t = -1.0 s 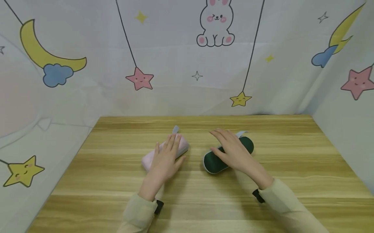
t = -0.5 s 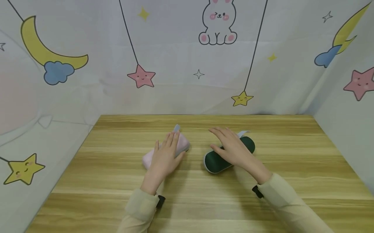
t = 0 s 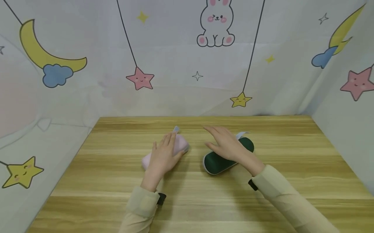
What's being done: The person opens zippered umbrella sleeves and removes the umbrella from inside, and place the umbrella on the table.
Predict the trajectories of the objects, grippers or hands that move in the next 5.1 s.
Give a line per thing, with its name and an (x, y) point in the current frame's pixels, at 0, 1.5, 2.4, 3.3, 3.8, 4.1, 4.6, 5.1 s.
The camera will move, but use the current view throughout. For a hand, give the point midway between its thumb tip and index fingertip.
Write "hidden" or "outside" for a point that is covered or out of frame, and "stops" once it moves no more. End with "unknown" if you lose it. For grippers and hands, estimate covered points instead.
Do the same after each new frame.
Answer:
left hand: (176, 141) (170, 147) (171, 148) stops
right hand: (201, 135) (184, 130) (179, 133) (175, 136) (173, 137) (173, 137) stops

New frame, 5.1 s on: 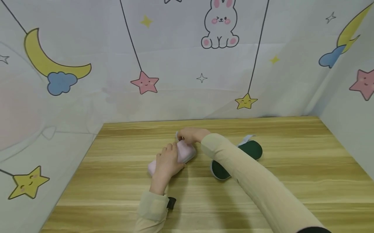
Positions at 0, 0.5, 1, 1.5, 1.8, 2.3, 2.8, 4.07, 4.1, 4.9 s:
right hand: (181, 142) (180, 142) (182, 141) (181, 142) (182, 142) (183, 143) (187, 142) (189, 141) (189, 141) (191, 143)

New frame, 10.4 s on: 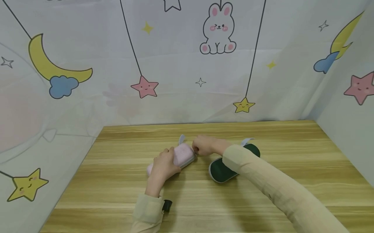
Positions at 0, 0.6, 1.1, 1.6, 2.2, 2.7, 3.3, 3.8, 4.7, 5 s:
right hand: (196, 150) (197, 152) (198, 153) (198, 153) (197, 156) (197, 157) (197, 157) (197, 157) (194, 157) (193, 158)

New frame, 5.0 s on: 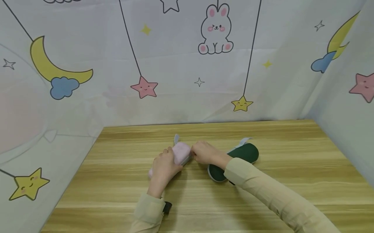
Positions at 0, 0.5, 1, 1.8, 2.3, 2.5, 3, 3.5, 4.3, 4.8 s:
left hand: (173, 159) (174, 158) (174, 161) (175, 161) (175, 161) (175, 161) (173, 155) (178, 161) (172, 175) (175, 173)

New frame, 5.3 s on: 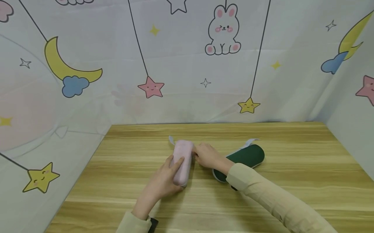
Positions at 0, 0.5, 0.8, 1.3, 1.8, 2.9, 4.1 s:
left hand: (180, 171) (181, 170) (182, 170) (184, 170) (185, 170) (187, 168) (188, 166)
right hand: (193, 156) (193, 156) (194, 157) (194, 158) (194, 160) (196, 162) (198, 165)

